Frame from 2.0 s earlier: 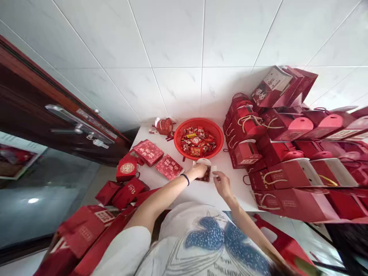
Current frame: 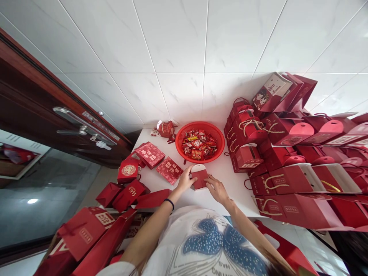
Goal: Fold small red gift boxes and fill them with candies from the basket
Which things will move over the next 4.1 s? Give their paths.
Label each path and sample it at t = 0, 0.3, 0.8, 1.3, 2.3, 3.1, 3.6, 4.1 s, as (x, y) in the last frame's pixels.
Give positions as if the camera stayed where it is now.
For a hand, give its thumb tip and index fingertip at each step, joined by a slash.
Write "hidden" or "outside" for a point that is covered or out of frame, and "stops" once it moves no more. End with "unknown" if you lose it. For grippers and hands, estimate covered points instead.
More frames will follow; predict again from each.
left hand: (195, 178)/(195, 167) (194, 178)/(197, 171) (199, 182)/(198, 175) (199, 183)/(199, 174) (194, 174)/(198, 168) (186, 177)/(188, 178) (183, 168)/(183, 169) (202, 168)/(204, 167)
right hand: (207, 183)/(202, 181) (205, 184)/(203, 180) (207, 181)/(210, 176) (209, 174)/(208, 177) (205, 179)/(204, 177) (204, 179)/(203, 176) (203, 178)/(201, 174) (205, 172)/(206, 175)

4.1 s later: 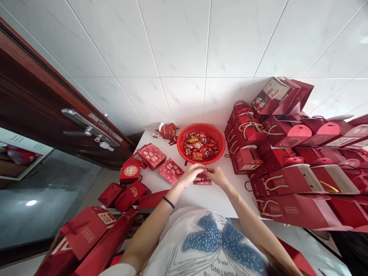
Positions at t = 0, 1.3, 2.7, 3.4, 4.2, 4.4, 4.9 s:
small dark red gift box with red cord handles: (202, 178) (223, 178) (291, 148) (287, 149) (292, 148) stops
small red gift box with gold emblem and gold handles: (131, 172) (131, 172) (131, 172) (131, 172) (131, 168) (130, 167) (176, 165)
left hand: (203, 169)/(205, 168) (223, 173)/(225, 166) (201, 179)/(202, 176) (194, 177)/(195, 176) (143, 169)/(125, 163) (140, 168)/(119, 163) (165, 172)/(160, 148)
right hand: (206, 173)/(207, 176) (226, 167)/(225, 169) (312, 127)/(311, 126) (293, 142)/(308, 136) (284, 149)/(286, 146) (271, 156)/(272, 153) (220, 166)/(219, 162)

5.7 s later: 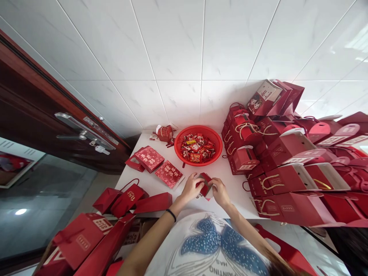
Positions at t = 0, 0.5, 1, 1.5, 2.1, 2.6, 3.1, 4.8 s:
red and yellow candy packet: hidden hidden hidden hidden hidden (190, 162) (182, 173) (185, 170)
left hand: (202, 183)/(205, 182) (199, 179)/(200, 182) (192, 192)/(194, 175) (191, 183)/(193, 170) (187, 174)/(187, 173) (191, 158)/(190, 159) (183, 169)/(183, 170) (186, 167)/(185, 169)
right hand: (214, 189)/(208, 186) (212, 188)/(210, 175) (210, 186)/(209, 175) (212, 171)/(211, 166) (204, 149)/(204, 149) (196, 163)/(195, 164) unknown

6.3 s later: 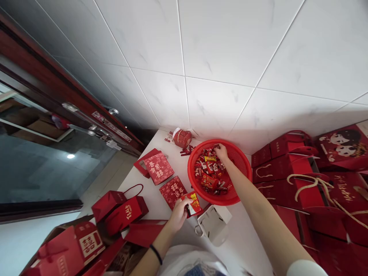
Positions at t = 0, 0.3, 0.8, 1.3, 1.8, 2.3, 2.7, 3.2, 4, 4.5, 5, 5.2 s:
red and yellow candy packet: hidden (195, 204) (198, 205) (203, 210) (194, 217) (196, 231) (199, 233) (205, 231) (210, 223) (211, 224) (211, 230) (211, 229)
red and white candy packet: hidden (212, 154) (219, 163) (217, 194) (199, 206) (207, 222) (218, 222) hidden hidden hidden hidden hidden

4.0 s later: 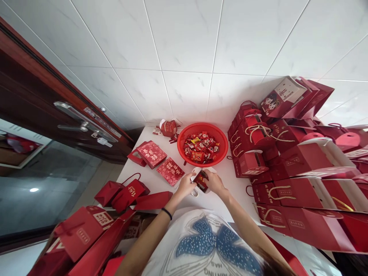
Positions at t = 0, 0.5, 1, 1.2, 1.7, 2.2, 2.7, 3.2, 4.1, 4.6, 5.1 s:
left hand: (193, 185)/(197, 175) (193, 187)/(196, 176) (195, 193)/(198, 177) (194, 187)/(196, 173) (196, 182)/(196, 168) (199, 179)/(198, 168) (200, 181)/(197, 168) (198, 182)/(198, 170) (198, 185)/(200, 180) (193, 179)/(189, 176) (195, 181)/(193, 180)
right hand: (205, 179)/(202, 174) (215, 179)/(216, 175) (216, 191)/(213, 174) (215, 194)/(211, 178) (211, 196)/(205, 187) (209, 194)/(204, 189) (210, 179)/(207, 176) (212, 187)/(213, 188) (205, 186)/(211, 189) (206, 184)/(211, 187) (202, 181)/(209, 184)

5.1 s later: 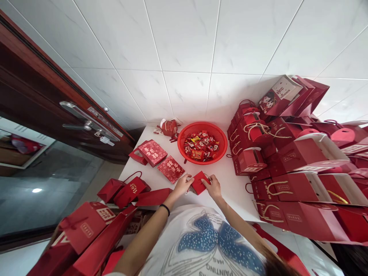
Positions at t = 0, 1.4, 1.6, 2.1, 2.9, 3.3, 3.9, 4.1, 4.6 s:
small red gift box with gold emblem and gold handles: (200, 182) (210, 181) (217, 184) (233, 175) (276, 180) outside (366, 146) (359, 149) (355, 153)
left hand: (195, 178)/(193, 178) (215, 171)/(213, 166) (218, 170)/(219, 165) (234, 160)/(239, 156) (272, 190)/(269, 164) (226, 176)/(225, 172) (222, 181)/(222, 179) (223, 182)/(222, 181) (232, 182)/(233, 181)
right hand: (202, 179)/(209, 181) (214, 171)/(212, 171) (219, 172)/(219, 168) (235, 167)/(239, 169) (338, 169)/(319, 175) outside outside outside (366, 135)/outside

